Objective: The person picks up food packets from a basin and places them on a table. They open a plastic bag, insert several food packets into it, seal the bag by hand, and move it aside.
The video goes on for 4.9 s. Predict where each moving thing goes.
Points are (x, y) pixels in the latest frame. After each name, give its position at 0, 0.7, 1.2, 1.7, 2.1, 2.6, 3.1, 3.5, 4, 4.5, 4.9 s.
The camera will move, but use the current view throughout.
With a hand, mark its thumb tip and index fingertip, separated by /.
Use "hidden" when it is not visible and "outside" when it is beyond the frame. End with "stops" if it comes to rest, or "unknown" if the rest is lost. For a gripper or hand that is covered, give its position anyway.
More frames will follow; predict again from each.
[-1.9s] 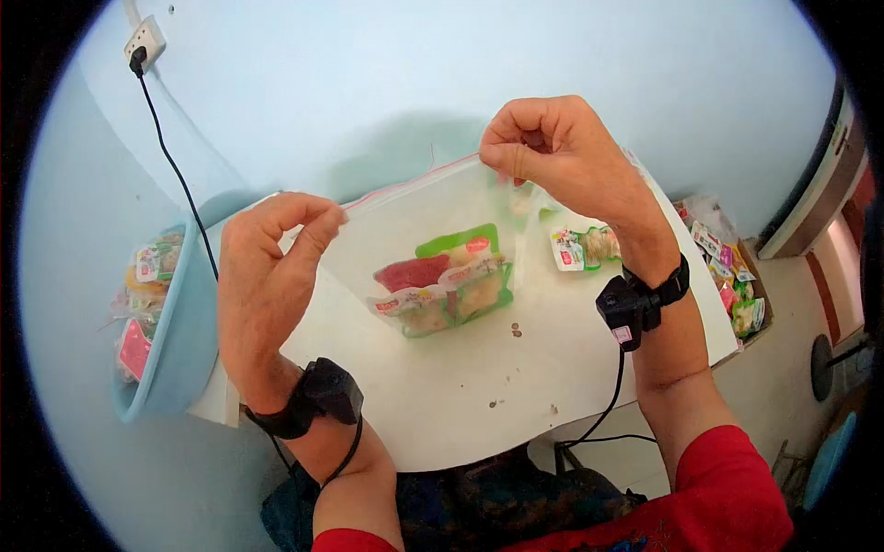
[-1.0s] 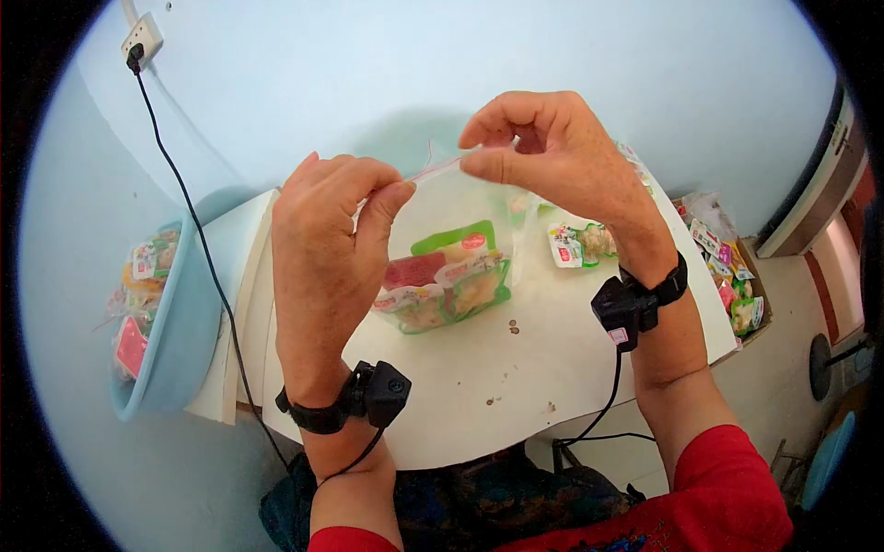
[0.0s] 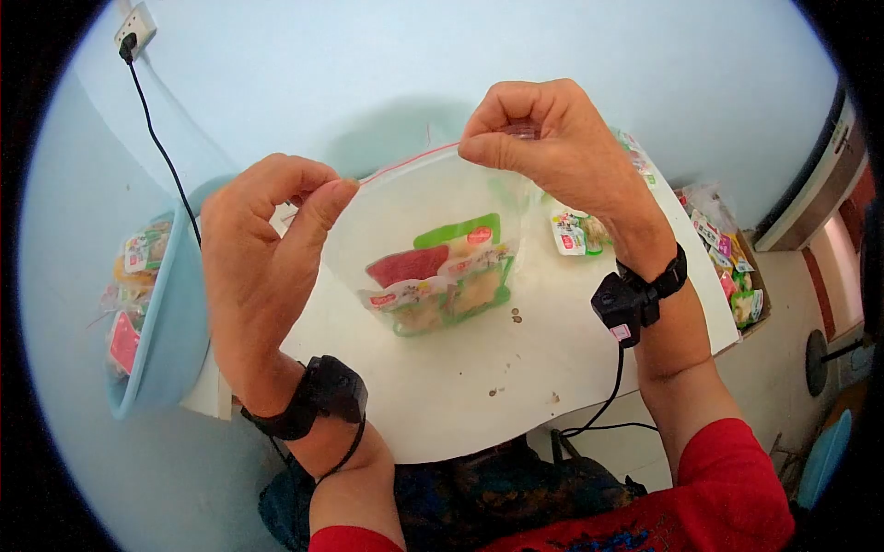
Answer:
clear zip bag filled with red and green packets: (431, 248) (403, 269) (439, 268) (436, 282) (442, 287) (437, 288) (444, 281) (260, 315) (96, 371) (110, 365) (114, 367)
left hand: (338, 195)/(328, 187) (358, 197)/(349, 199) (376, 206)/(363, 217) (412, 256)/(400, 249) (434, 275)/(423, 272) (368, 248)/(389, 259) (428, 303)/(420, 266) (212, 339)/(230, 309) (57, 357)/(65, 369) (75, 350)/(82, 360) (76, 352)/(91, 350)
right hand: (465, 147)/(467, 150) (453, 249)/(442, 208) (476, 312)/(455, 290) (492, 279)/(481, 214) (490, 297)/(469, 247) (475, 274)/(472, 257) (480, 248)/(474, 238) (480, 244)/(464, 241) (475, 267)/(466, 265) (473, 275)/(464, 271) (473, 277)/(466, 274)

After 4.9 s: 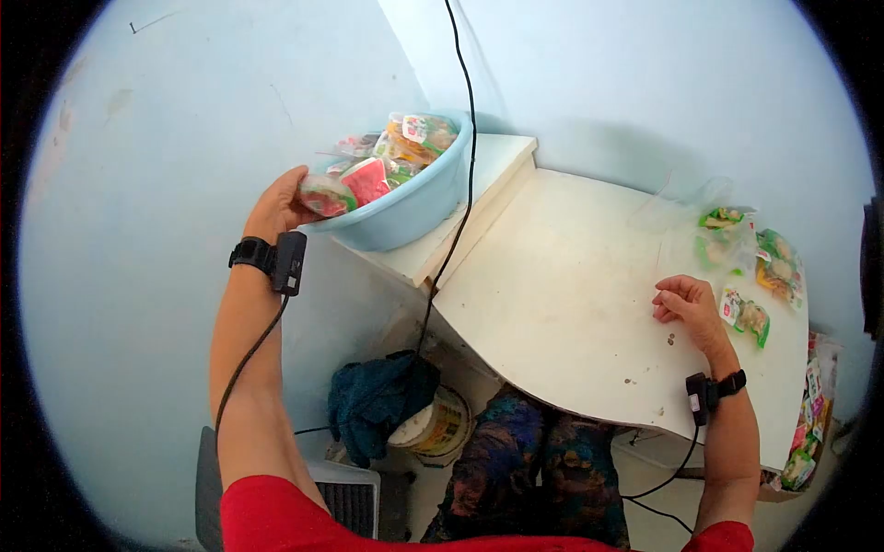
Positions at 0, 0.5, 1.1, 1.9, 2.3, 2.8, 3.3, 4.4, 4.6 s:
clear zip bag with red seal strip: (666, 228) (666, 228) (698, 252) (699, 260) (684, 257) (666, 263) (665, 275) stops
left hand: (304, 163)/(316, 171) (306, 188)/(307, 205) (565, 225)/(562, 203) (660, 242)/(653, 268) (643, 230)/(649, 239) (628, 226)/(631, 229) (629, 234)/(630, 242) (622, 220)/(631, 235) (627, 236)/(633, 243)
right hand: (663, 292)/(658, 289) (662, 294)/(658, 292) (708, 261)/(707, 261) (735, 250)/(731, 254) (743, 254)/(724, 260) (754, 246)/(730, 256) (741, 252)/(736, 260) (734, 264)/(740, 252) (742, 263)/(747, 250)

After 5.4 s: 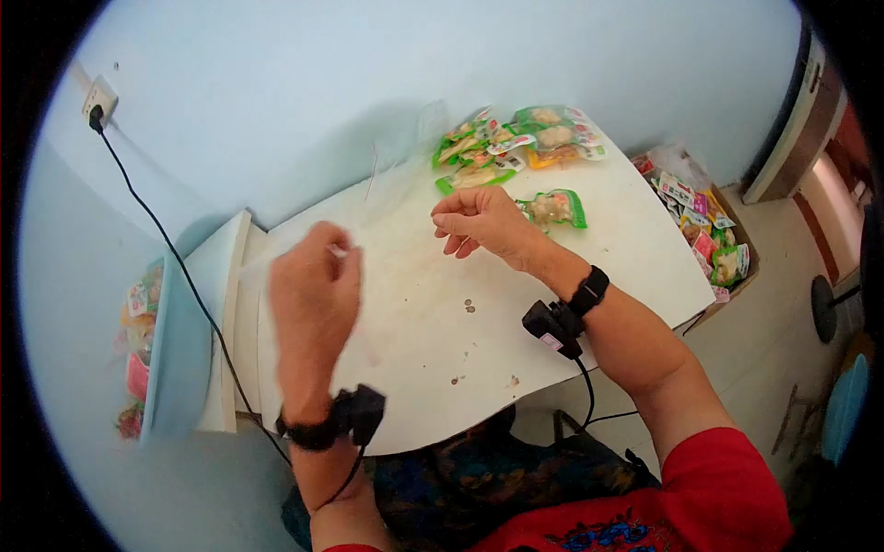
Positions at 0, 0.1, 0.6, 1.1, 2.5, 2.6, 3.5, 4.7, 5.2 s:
clear zip bag with red seal strip: (311, 283) (319, 283) (333, 293) (343, 290) (343, 273) (343, 274) (346, 278) (366, 270) (376, 278)
green food packet with white label: (547, 211) (547, 211) (547, 211) (547, 211) (482, 207) (468, 209) (437, 224) (381, 257) (376, 277)
left hand: (351, 249)/(339, 253) (389, 247)/(379, 247) (395, 261)/(396, 252) (402, 269)/(403, 254) (396, 285)/(386, 236) (397, 286)/(389, 237) (401, 287)/(383, 227) (422, 284)/(405, 226) (443, 295)/(431, 235)
right hand: (437, 221)/(435, 222) (435, 225)/(433, 227) (426, 269)/(409, 266) (428, 267)/(407, 234) (481, 191)/(472, 192) (468, 197)/(460, 192) (452, 223)/(439, 196) (412, 267)/(402, 228) (414, 257)/(411, 251)

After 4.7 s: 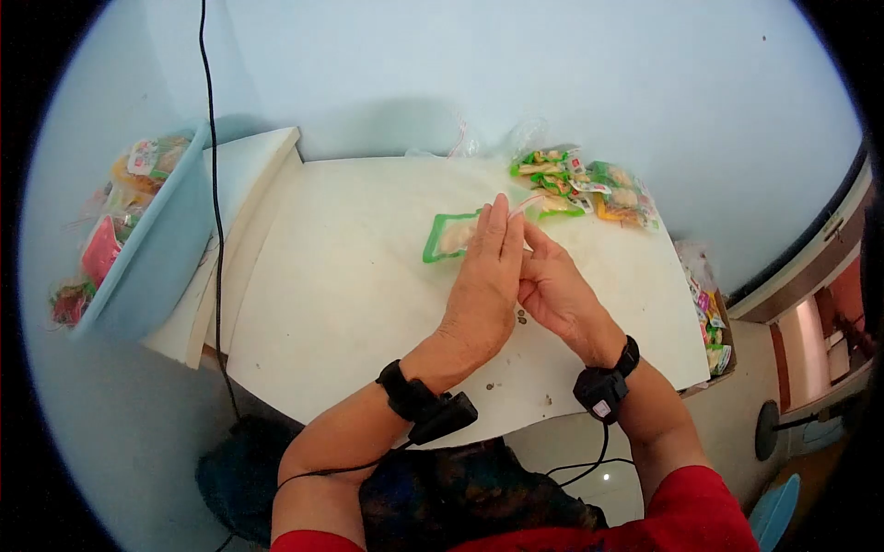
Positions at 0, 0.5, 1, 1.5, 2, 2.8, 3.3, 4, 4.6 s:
clear zip bag with red seal strip: (449, 241) (452, 254) (465, 244) (466, 233) (461, 231) (457, 233) (455, 235) (442, 237) (447, 233)
green food packet with white label: (463, 236) (438, 255) (447, 250) (460, 235) (453, 238) (450, 238) (447, 239) (428, 241) (431, 238)
lime-green packet of pale slices: (558, 204) (558, 204) (558, 204) (558, 204) (554, 204) (557, 222) (558, 241) (596, 239) (555, 247)
left hand: (499, 278)/(517, 216) (514, 296)/(536, 234) (514, 301)/(537, 233) (502, 296)/(538, 223) (495, 285)/(524, 219) (492, 284)/(518, 221) (494, 287)/(521, 221) (493, 284)/(507, 218) (496, 276)/(521, 215)
right hand: (507, 257)/(498, 216) (502, 248)/(491, 243) (488, 251)/(483, 252) (502, 260)/(488, 262) (570, 227)/(556, 208) (566, 241)/(552, 226) (563, 252)/(587, 227) (619, 217)/(625, 220) (569, 225)/(562, 221)

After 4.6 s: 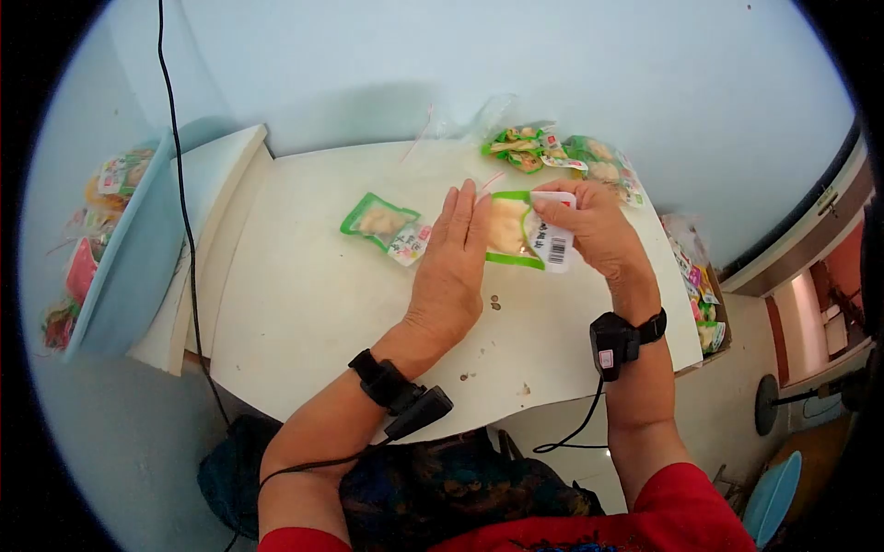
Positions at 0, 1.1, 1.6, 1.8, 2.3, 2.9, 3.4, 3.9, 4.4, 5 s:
clear zip bag with red seal strip: (407, 221) (411, 226) (413, 219) (413, 215) (419, 220) (440, 216) (447, 217) (437, 217) (434, 218) (426, 222)
green food packet with white label: (387, 228) (375, 232) (375, 231) (374, 230) (385, 233) (406, 230) (414, 228) (406, 228) (403, 230) (398, 230)
lime-green packet of pale slices: (517, 230) (436, 222) (428, 205) (426, 207) (423, 207) (424, 203) (431, 200) (425, 200) (421, 201) (417, 201)
left hand: (462, 262)/(483, 197) (479, 266)/(502, 200) unknown
right hand: (537, 204)/(530, 201) (485, 223)/(470, 210) (484, 207)/(467, 204) (469, 231)/(464, 219) (490, 205)/(473, 211) (469, 211)/(450, 214) (561, 188)/(554, 198) (576, 184)/(578, 161) (548, 191)/(551, 169) (568, 169)/(573, 185)

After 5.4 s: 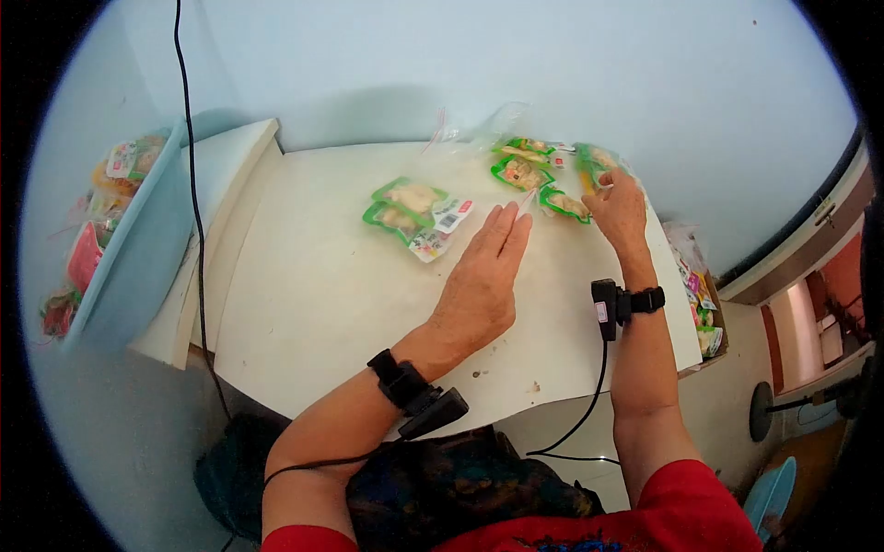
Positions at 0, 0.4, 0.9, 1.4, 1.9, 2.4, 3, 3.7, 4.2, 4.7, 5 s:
clear zip bag with red seal strip: (439, 224) (440, 223) (446, 216) (450, 217) (450, 215) (456, 211) (452, 221) (444, 218) stops
green food packet with white label: (406, 230) (411, 228) (419, 225) (419, 224) (423, 225) (428, 222) (414, 229) (411, 227) (406, 233) stops
lime-green packet of pale slices: (421, 203) (429, 201) (437, 198) (439, 198) (441, 197) (446, 196) (432, 198) (432, 199) (424, 204) (429, 205) (434, 204)
green food packet with white label: (570, 206) (572, 209) (591, 222) (591, 222) (591, 222) (591, 222) (591, 222) (591, 222) (591, 222) (591, 222) (585, 227)
green food packet with white label: (524, 172) (524, 172) (524, 172) (524, 172) (520, 191) (517, 221) (508, 200) (574, 172) (591, 273) (593, 297) (592, 296)
left hand: (495, 275)/(522, 220) (493, 274)/(518, 216) (485, 269)/(513, 206) (489, 274)/(515, 211) (480, 268)/(514, 205) (475, 265)/(511, 196) (489, 270)/(527, 206) (487, 269)/(519, 203) stops
right hand: (586, 195)/(601, 187) (573, 211)/(596, 200) (546, 196)/(545, 181) (537, 194)/(548, 182) (539, 213)/(539, 189) (554, 242)/(546, 226) (537, 210)/(535, 201) (604, 156)/(598, 159) (630, 248)/(626, 251) (623, 278)/(624, 276) (603, 227)/(617, 220)

